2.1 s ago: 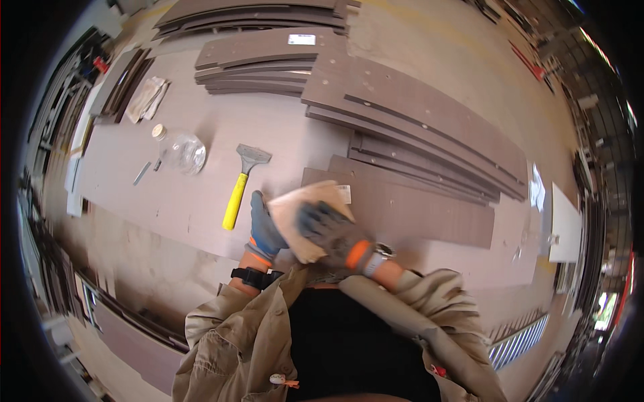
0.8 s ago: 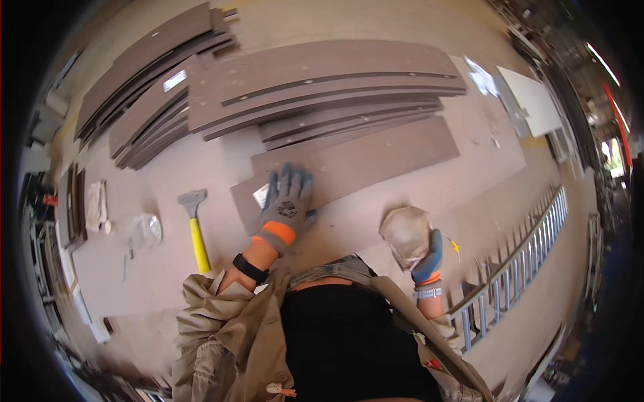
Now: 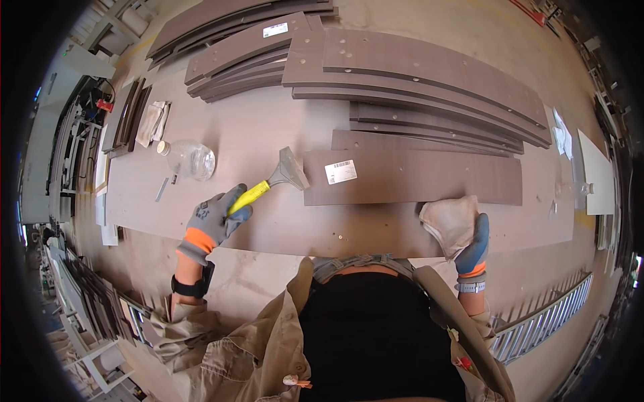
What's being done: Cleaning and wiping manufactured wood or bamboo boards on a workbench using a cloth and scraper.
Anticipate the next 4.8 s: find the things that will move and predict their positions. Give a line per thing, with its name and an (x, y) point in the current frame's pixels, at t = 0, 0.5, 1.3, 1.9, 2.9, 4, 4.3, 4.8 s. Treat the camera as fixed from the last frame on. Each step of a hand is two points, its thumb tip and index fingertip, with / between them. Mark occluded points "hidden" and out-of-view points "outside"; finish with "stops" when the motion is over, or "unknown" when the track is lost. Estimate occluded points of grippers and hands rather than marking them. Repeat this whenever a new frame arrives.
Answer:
beige wiping cloth: (449, 223) (450, 233) (450, 232) (468, 242) (491, 249) (451, 243) (453, 245) (460, 241)
yellow-handled scraper: (264, 187) (275, 177) (319, 166) (418, 160) (526, 179) (286, 212) (301, 210) (301, 213)
left hand: (247, 210)/(239, 184) (251, 197)/(249, 172) (286, 182)/(290, 156) (380, 166)/(379, 144) (489, 178)/(490, 167) (261, 223)/(264, 206) (273, 223)/(275, 206) (276, 224)/(275, 209)
right hand: (485, 218)/(464, 205) (482, 231)/(461, 217) (481, 232)/(461, 220) (496, 248)/(479, 232) (510, 260)/(499, 245) (486, 244)/(467, 228) (487, 249)/(467, 232) (492, 242)/(471, 226)

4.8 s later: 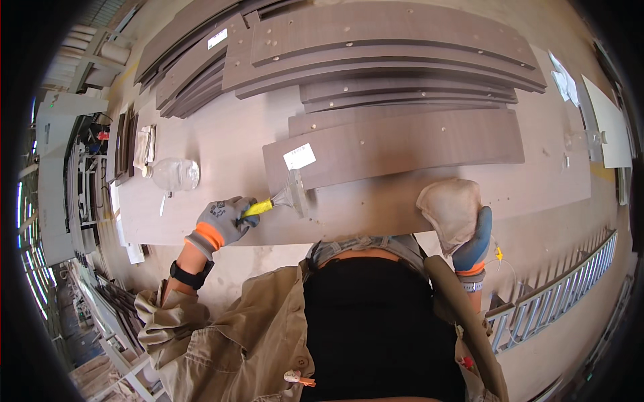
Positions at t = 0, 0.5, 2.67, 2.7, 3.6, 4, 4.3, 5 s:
beige wiping cloth: (450, 211) (446, 212) (505, 227) (511, 220) (492, 131) (381, 201) (456, 231) (458, 226)
yellow-handled scraper: (267, 205) (287, 194) (479, 127) (460, 122) (229, 186) (227, 193) stops
brown board with label and drilled holes: (397, 144) (397, 144) (397, 144) (397, 144) (407, 146) (409, 142) (408, 139) (384, 145)
left hand: (252, 219)/(251, 204) (265, 207)/(266, 192) (463, 141)/(454, 127) (446, 138)/(437, 126) (238, 195)/(223, 189) (330, 189)/(321, 144) (327, 169)/(333, 141) (321, 140)/(327, 132)
right hand: (488, 210)/(462, 193) (486, 211)/(460, 195) (524, 238)/(513, 218) (528, 234)/(517, 214) (470, 137)/(494, 128) (407, 213)/(403, 191) (482, 240)/(471, 221) (479, 234)/(467, 218)

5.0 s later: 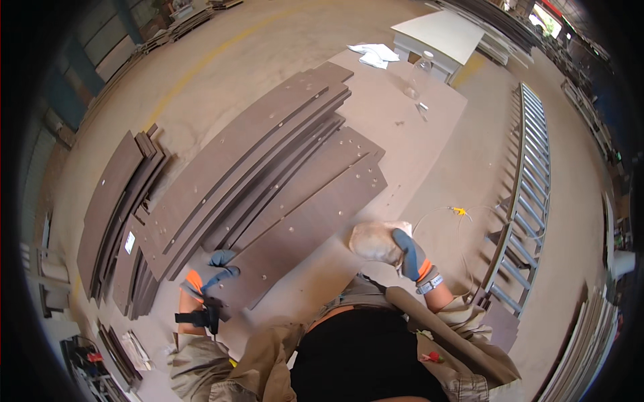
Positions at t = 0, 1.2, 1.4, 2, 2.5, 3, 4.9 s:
beige wiping cloth: (378, 242) (267, 239) (360, 138) (353, 159) (235, 310) (234, 271) (304, 205)
yellow-handled scraper: (233, 362) (233, 362) (233, 362) (233, 362) (233, 362) (233, 362) (255, 347)
brown board with label and drilled holes: (297, 233) (305, 217) (295, 234) (291, 235) (283, 235) (297, 222) (299, 227)
left hand: (237, 273)/(238, 264) (224, 307)/(233, 314) (221, 311)/(230, 312) (213, 319)/(237, 302) (205, 322)/(228, 300) (236, 311)/(241, 304) (272, 359)/(263, 359)
right hand: (397, 232)/(381, 230) (283, 238)/(271, 229) (355, 158)/(349, 145) (337, 191)/(334, 167) (256, 324)/(232, 313) (239, 286)/(225, 271) (321, 176)/(306, 183)

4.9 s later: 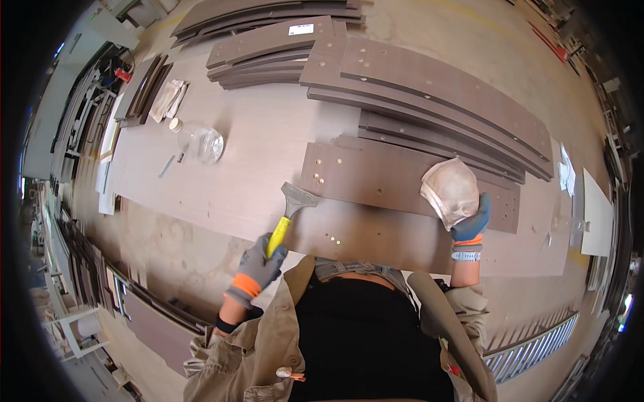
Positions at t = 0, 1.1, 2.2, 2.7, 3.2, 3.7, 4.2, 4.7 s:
beige wiping cloth: (450, 191) (452, 193) (467, 245) (455, 250) (460, 255) (460, 272) (472, 267) (481, 272)
yellow-handled scraper: (284, 222) (293, 191) (268, 154) (274, 157) (318, 157) (379, 163) (415, 173) (459, 182)
left hand: (286, 248)/(273, 236) (291, 218)/(275, 218) (250, 166)/(249, 157) (252, 163)/(248, 155) (295, 162)/(288, 151) (351, 166)/(346, 152) (385, 175)/(378, 162) (435, 181)/(425, 165)
right hand: (486, 196)/(468, 182) (485, 200)/(466, 184) (495, 259)/(483, 240) (484, 268)/(472, 250) (485, 278)/(480, 261) (485, 295)/(476, 273) (495, 288)/(487, 269) (499, 291)/(493, 273)

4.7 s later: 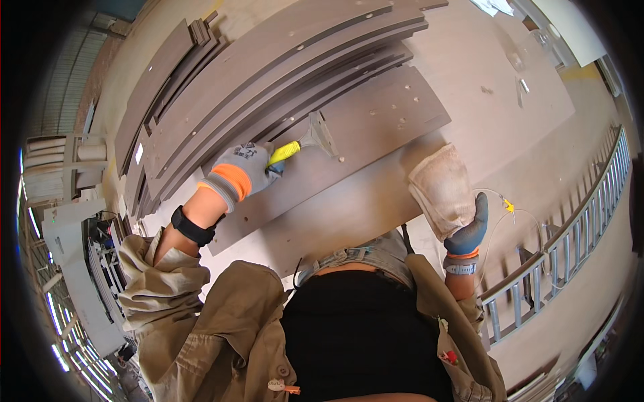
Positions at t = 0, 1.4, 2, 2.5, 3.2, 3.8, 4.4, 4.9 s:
beige wiping cloth: (442, 190) (456, 181) hidden hidden hidden (330, 227) (350, 246) (343, 239)
yellow-handled scraper: (294, 148) (332, 117) (221, 271) (209, 269) (214, 264) (204, 261) (208, 251) (208, 253)
left hand: (278, 166)/(267, 157) (316, 150)/(304, 134) (229, 286)/(226, 280) (213, 280)/(212, 276) (217, 276)/(215, 270) (205, 276)/(201, 263) (204, 262)/(199, 256) (205, 261)/(200, 256)
right hand: (483, 197)/(461, 180) (500, 215)/(489, 188) unknown

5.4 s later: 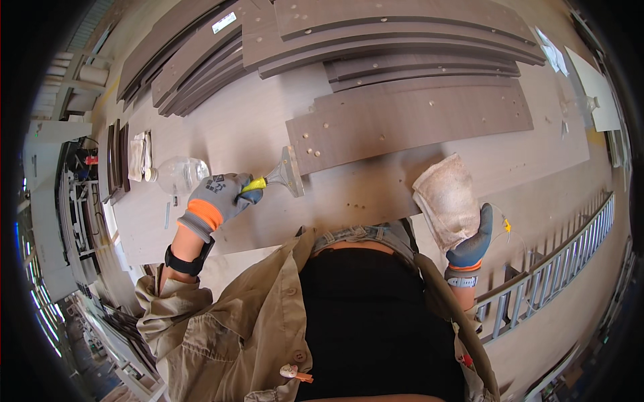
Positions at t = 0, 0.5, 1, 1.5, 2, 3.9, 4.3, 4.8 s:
beige wiping cloth: (446, 200) (444, 200) (452, 206) (490, 192) (510, 191) (551, 144) (440, 132) (446, 136)
yellow-handled scraper: (263, 183) (281, 179) (310, 169) (371, 156) (433, 137) (271, 155) (259, 197) (259, 197)
left hand: (257, 194)/(246, 186) (270, 190)/(259, 182) (293, 183)/(283, 173) (358, 172)/(348, 154) (428, 149)/(415, 135) (285, 163)/(273, 165) (249, 177)/(231, 178) (287, 149)/(278, 151)

